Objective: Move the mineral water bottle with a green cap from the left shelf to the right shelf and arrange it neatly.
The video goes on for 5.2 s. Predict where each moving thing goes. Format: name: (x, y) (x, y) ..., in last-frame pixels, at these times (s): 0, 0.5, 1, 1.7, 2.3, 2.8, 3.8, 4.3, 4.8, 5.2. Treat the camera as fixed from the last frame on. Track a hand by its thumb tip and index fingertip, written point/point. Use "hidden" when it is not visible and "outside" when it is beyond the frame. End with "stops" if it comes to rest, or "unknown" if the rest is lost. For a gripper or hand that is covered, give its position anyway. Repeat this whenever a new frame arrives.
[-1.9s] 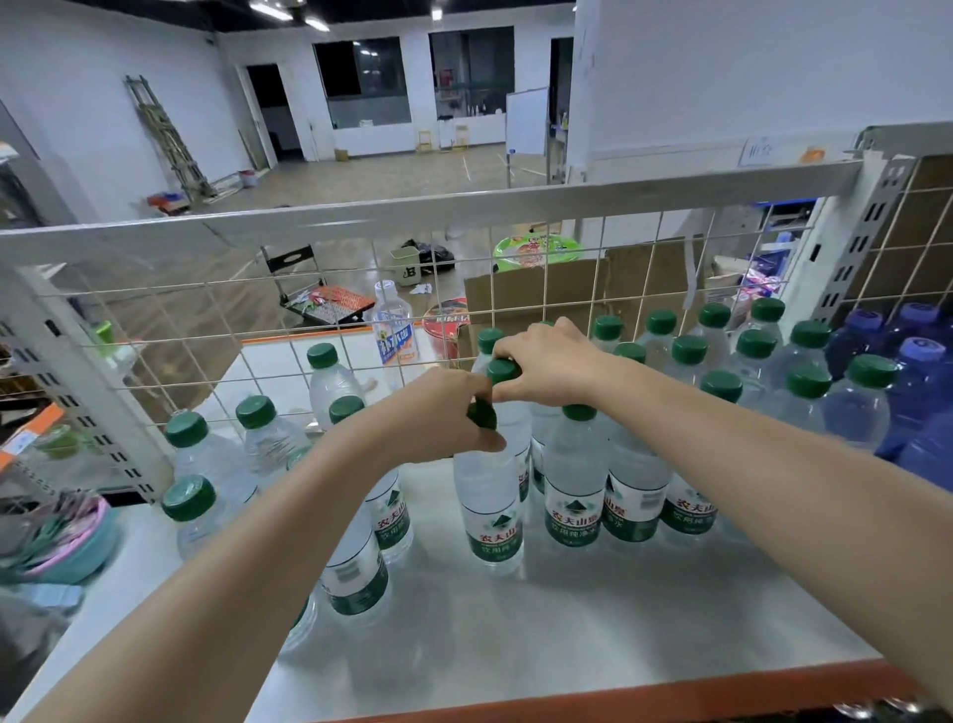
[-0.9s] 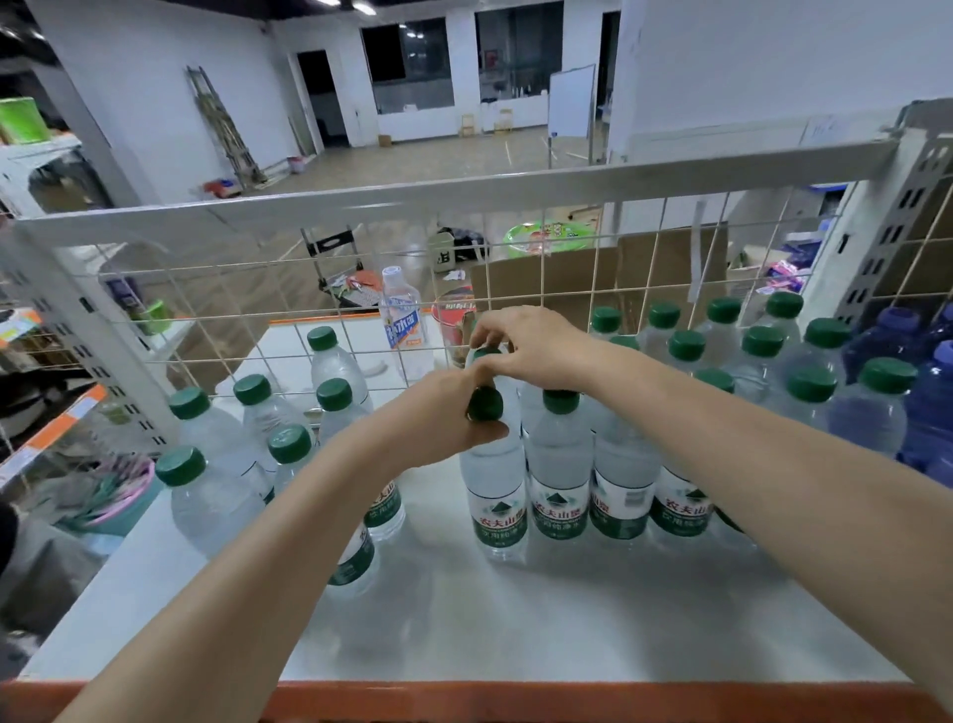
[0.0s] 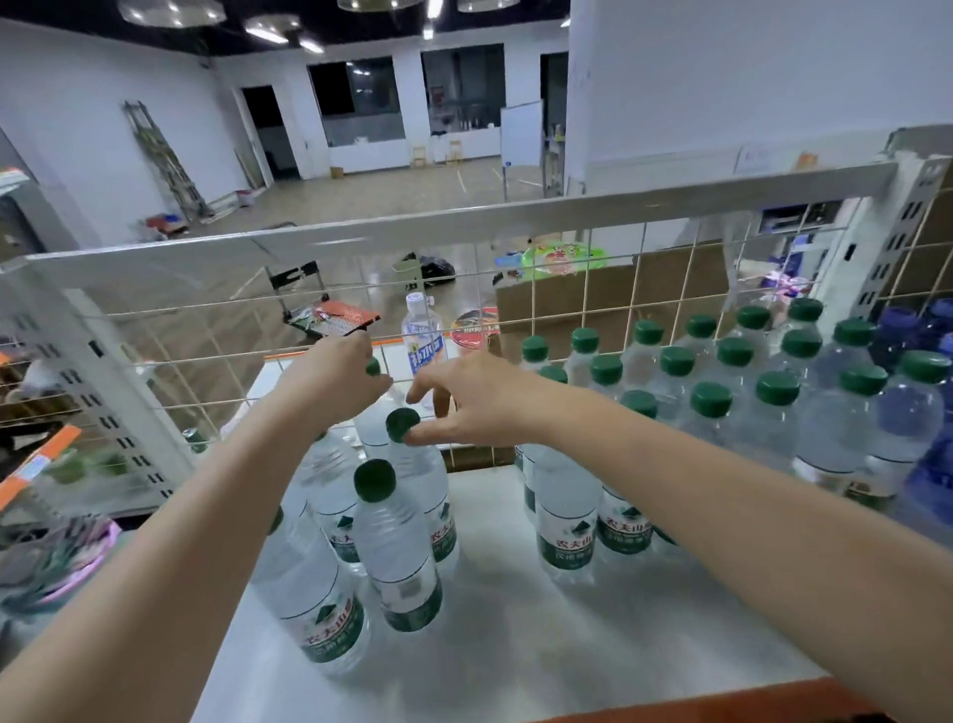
green-capped water bottle: (378, 422) (383, 430) (419, 454) (460, 457) (491, 449) (495, 454) (453, 447) stops
green-capped water bottle: (424, 486) (431, 485) (485, 425) (488, 411) (504, 397) (507, 400) (466, 386) stops
green-capped water bottle: (334, 489) (334, 489) (334, 489) (334, 489) (334, 489) (334, 489) (325, 504) (337, 501) (387, 503) (391, 499)
green-capped water bottle: (396, 549) (396, 549) (396, 549) (396, 549) (396, 549) (396, 549) (396, 549) (417, 539) (503, 508) (501, 506)
left hand: (387, 373)/(366, 357) (394, 391)/(375, 377) (431, 404)/(408, 390) (476, 412)/(454, 392) (505, 395)/(487, 382) (505, 405)/(486, 383) (353, 412)/(337, 404) (343, 438)/(338, 430) (394, 433)/(388, 422) (396, 433)/(392, 422)
right hand: (400, 432)/(408, 399) (404, 446)/(419, 419) (462, 384)/(478, 362) (475, 361)/(479, 347) (492, 354)/(471, 338) (499, 354)/(472, 344) (357, 469)/(376, 452) (384, 494)/(405, 463) (471, 455)/(503, 425) (477, 451)/(497, 427)

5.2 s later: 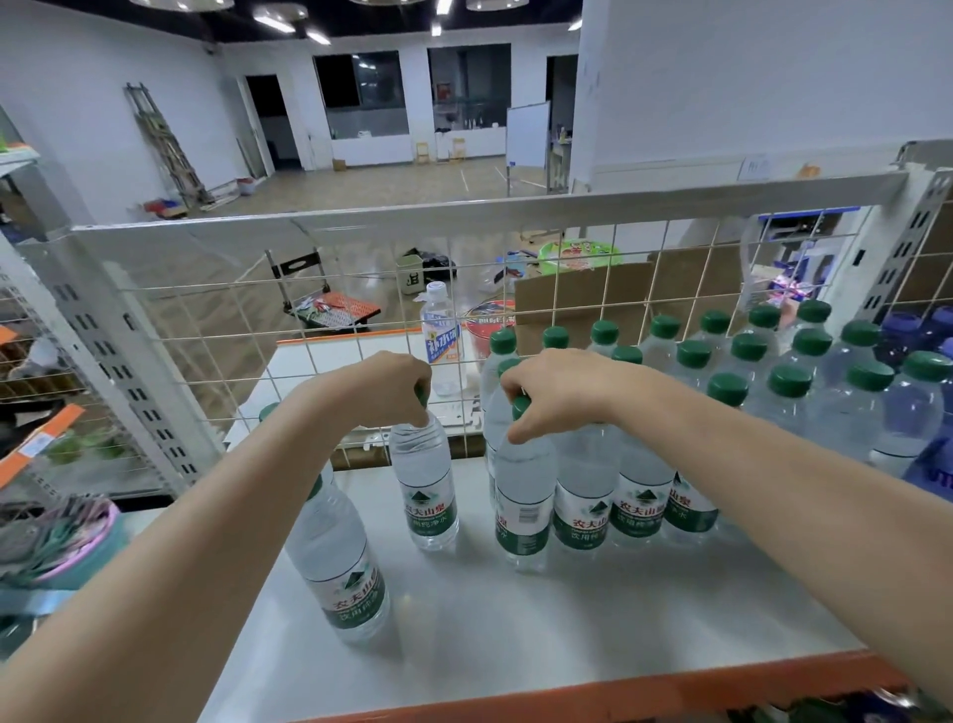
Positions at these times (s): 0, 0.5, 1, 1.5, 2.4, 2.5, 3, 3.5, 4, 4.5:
green-capped water bottle: (423, 473) (421, 423) (424, 389) (434, 364) (434, 370) stops
green-capped water bottle: (337, 558) (337, 558) (365, 532) (445, 453) (459, 444) (458, 444) (460, 446) (457, 447) (461, 446) (468, 435)
green-capped water bottle: (283, 432) (283, 432) (283, 432) (283, 432) (283, 432) (283, 432) (283, 432) (301, 493) (323, 487) (438, 490)
left hand: (425, 412)/(421, 402) (431, 397)/(415, 387) (433, 370)/(423, 361) (443, 349)/(456, 347) (455, 354)/(453, 340) (460, 352)/(453, 341) (428, 363)/(417, 347) (324, 436)/(284, 428) (339, 432)/(319, 420) (455, 434)/(434, 419)
right hand: (506, 430)/(526, 408) (304, 531)/(296, 452) (338, 474)/(360, 450) (422, 401)/(442, 381) (437, 378)/(460, 364) (436, 379)/(454, 359) stops

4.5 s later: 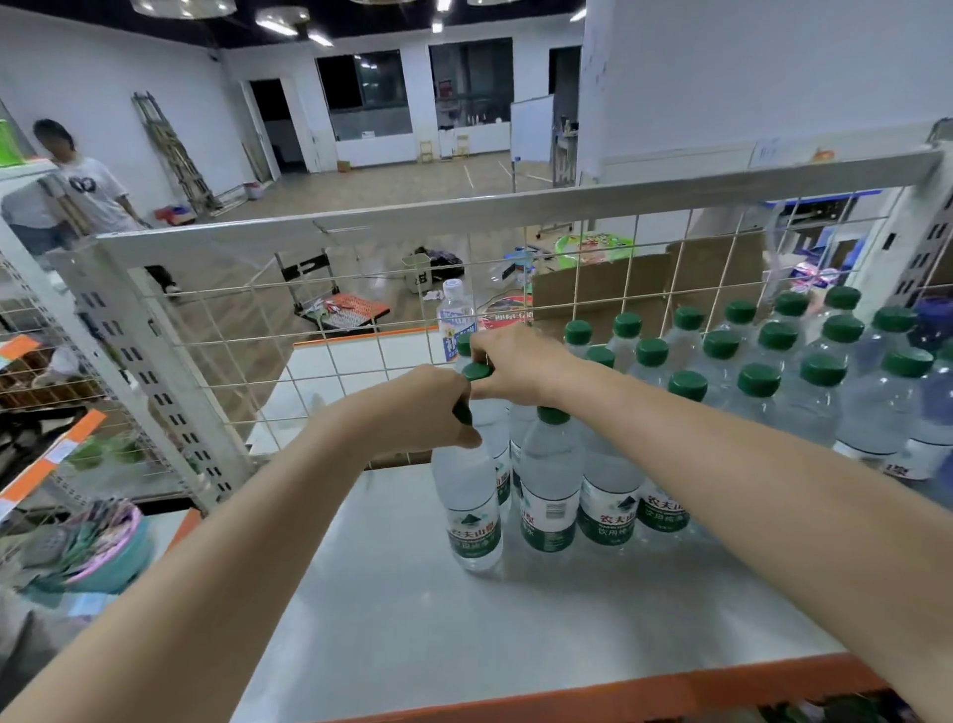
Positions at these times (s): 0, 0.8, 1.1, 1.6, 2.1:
green-capped water bottle: (490, 432) (488, 399) (480, 394) (475, 391) hidden
green-capped water bottle: (466, 489) (489, 486) stops
left hand: (480, 432)/(458, 417) (498, 444)/(485, 414) (495, 453)/(485, 417) (508, 433)/(482, 417) (509, 408)/(484, 398)
right hand: (459, 384)/(479, 362) (465, 385)/(474, 365) (463, 390)/(465, 366) (462, 382)/(459, 358) (481, 367)/(477, 361)

